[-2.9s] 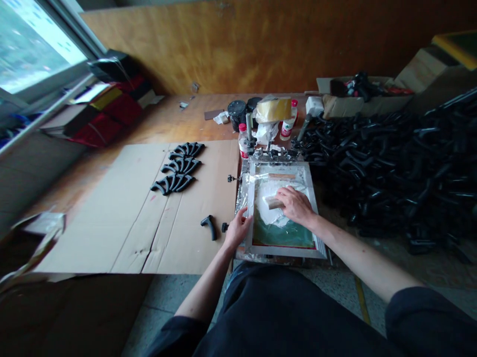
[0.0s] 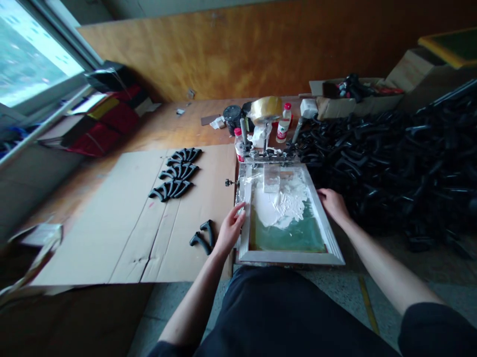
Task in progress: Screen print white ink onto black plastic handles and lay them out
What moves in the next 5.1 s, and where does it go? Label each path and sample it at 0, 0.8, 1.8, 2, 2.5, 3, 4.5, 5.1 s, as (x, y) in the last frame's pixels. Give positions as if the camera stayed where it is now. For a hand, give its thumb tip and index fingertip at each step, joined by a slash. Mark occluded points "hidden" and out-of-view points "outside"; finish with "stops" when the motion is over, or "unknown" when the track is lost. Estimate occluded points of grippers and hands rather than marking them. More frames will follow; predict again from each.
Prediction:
aluminium screen printing frame: (285, 212) (281, 211) (311, 166) (302, 164) (302, 164) (308, 157) (281, 212) (312, 153)
wooden squeegee: (271, 181) (280, 214) (275, 146) (275, 146) (275, 146) (275, 146) (274, 207) (271, 142)
black plastic handle: hidden hidden (273, 210) (259, 220) (193, 250) hidden (196, 247) (196, 247)
left hand: (246, 212)/(246, 205) (249, 219)/(246, 211) (235, 172)/(245, 172) (266, 213)/(275, 222) (201, 244)/(206, 260) (220, 168)/(230, 169) (250, 219)/(246, 212) (228, 165)/(241, 162)
right hand: (310, 191)/(309, 187) (283, 216)/(278, 219) (281, 208)/(285, 207) (267, 218)/(269, 219) (331, 200)/(325, 200) (263, 219)/(261, 207) (272, 212)/(267, 208) (290, 198)/(295, 200)

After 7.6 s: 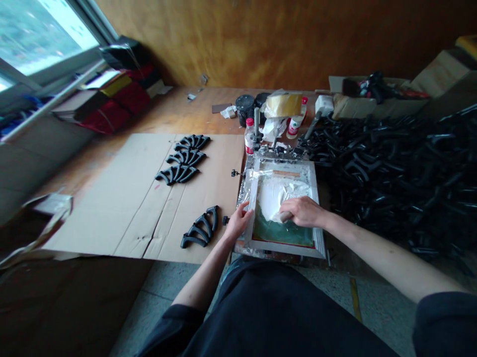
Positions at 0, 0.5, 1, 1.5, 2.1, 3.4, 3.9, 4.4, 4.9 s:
aluminium screen printing frame: (283, 206) (286, 208) (333, 148) (303, 144) (303, 144) (303, 144) (303, 144) (298, 153) (288, 208)
wooden squeegee: (285, 213) (279, 181) hidden hidden hidden (286, 139) stops
black plastic handle: (214, 215) (214, 215) (214, 215) (214, 215) (211, 218) (187, 194) stops
black plastic handle: (206, 222) (206, 222) (206, 222) (206, 222) (203, 225) (178, 194) stops
black plastic handle: (200, 231) (200, 231) (200, 231) (200, 231) (192, 231) (169, 191) stops
black plastic handle: (192, 240) (192, 240) (192, 240) (192, 240) (183, 236) (161, 192) (163, 196) stops
black plastic handle: hidden hidden (279, 205) (216, 230) (171, 244) (152, 195) (155, 199) stops
black plastic handle: hidden hidden hidden hidden hidden hidden (341, 195) (281, 207) hidden
left hand: (252, 210)/(249, 203) (252, 206)/(248, 199) (239, 146)/(254, 147) (217, 220)/(227, 223) (186, 235)/(190, 247) (184, 205)/(175, 196) (219, 211)/(215, 207) (237, 157)/(242, 159) (249, 200)/(251, 196)
right hand: (288, 214)/(281, 218) (278, 187)/(273, 173) (293, 196)/(297, 198) (224, 233)/(225, 230) (203, 225)/(210, 226) (272, 194)/(268, 193) (341, 202)/(345, 192) (284, 209)/(273, 204) (322, 185)/(319, 181)

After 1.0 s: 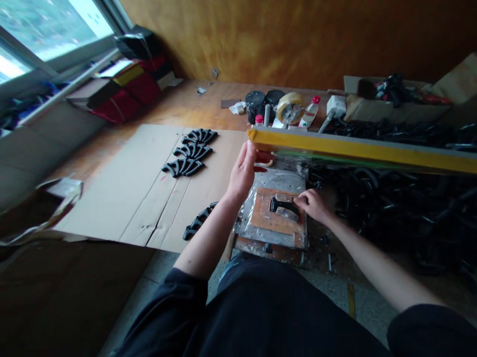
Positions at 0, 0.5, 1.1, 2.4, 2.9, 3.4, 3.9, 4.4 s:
aluminium screen printing frame: (343, 152) (312, 145) (312, 145) (312, 145) (312, 145) (306, 154) (291, 209) (287, 208)
wooden squeegee: hidden hidden hidden (296, 139) (296, 139) (296, 139) (296, 139) (280, 201)
black plastic handle: (213, 206) (213, 206) (214, 213) (192, 188) stops
black plastic handle: (204, 215) (204, 215) (205, 219) (182, 187) stops
black plastic handle: (198, 224) (198, 224) (195, 225) (174, 183) stops
black plastic handle: (189, 233) (189, 233) (185, 229) (166, 184) (168, 188) stops
black plastic handle: (283, 205) (219, 225) (173, 236) (158, 186) (160, 190) stops
black plastic handle: hidden hidden hidden hidden (347, 200) (285, 208) hidden hidden
left hand: (249, 143)/(263, 145) (220, 215)/(230, 219) (188, 228)/(191, 240) (188, 198)/(180, 189) (222, 207)/(219, 202) (245, 154)/(250, 156) (254, 199)/(255, 194) (255, 208)/(252, 199)
right hand: (298, 198)/(302, 200) (227, 229)/(227, 226) (205, 219)/(212, 221) (277, 193)/(272, 192) (346, 207)/(352, 198) (287, 209)/(277, 204) (328, 188)/(326, 184) (284, 204)/(278, 204)

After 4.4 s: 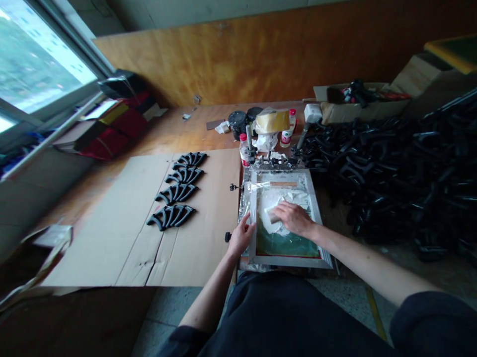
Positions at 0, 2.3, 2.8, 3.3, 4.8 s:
aluminium screen printing frame: (285, 217) (314, 168) (314, 168) (291, 220) (296, 212)
wooden squeegee: (274, 214) (283, 151) stops
black plastic handle: hidden (349, 193) (276, 218) hidden hidden
left hand: (253, 224)/(249, 215) (224, 237)/(219, 246) (235, 183)/(238, 186) (251, 220)/(251, 213) (243, 204)/(252, 206)
right hand: (280, 216)/(275, 217) (339, 203)/(344, 199) (285, 222)/(273, 219) (317, 192)/(313, 187) (315, 166)/(313, 162)

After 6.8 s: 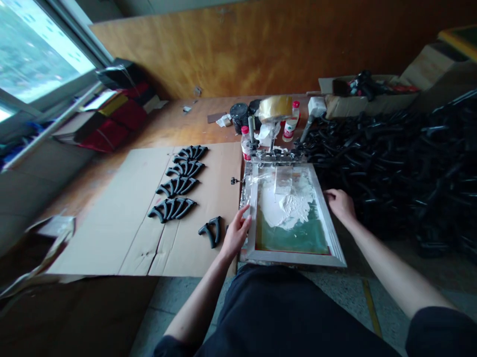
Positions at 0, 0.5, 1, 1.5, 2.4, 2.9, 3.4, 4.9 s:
aluminium screen printing frame: (289, 212) (287, 211) (287, 212) (318, 177) (316, 160) (316, 160) (291, 212) (327, 154)
wooden squeegee: (283, 181) (278, 210) (280, 220) (286, 147) stops
black plastic handle: hidden hidden hidden (282, 211) hidden hidden (203, 238) (203, 238)
left hand: (251, 216)/(250, 207) (254, 221)/(251, 211) (254, 220)/(251, 210) (231, 165)/(249, 167) unknown
right hand: (321, 187)/(318, 184) (282, 211)/(279, 213) (280, 218)/(275, 218) (324, 171)/(322, 175) (341, 205)/(335, 206) (276, 215)/(279, 212) unknown

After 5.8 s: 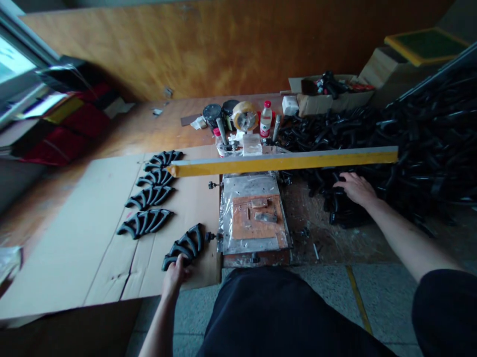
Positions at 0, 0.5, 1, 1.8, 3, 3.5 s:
aluminium screen printing frame: (276, 161) (276, 161) (268, 209) (265, 210) (289, 154) (289, 154)
wooden squeegee: (252, 145) (252, 145) (252, 145) (254, 212) hidden hidden
black plastic handle: (205, 241) (171, 260) stops
black plastic handle: (341, 180) (257, 214) hidden hidden (249, 212) (162, 283)
right hand: (341, 186)/(335, 188) (257, 217)/(259, 213) unknown

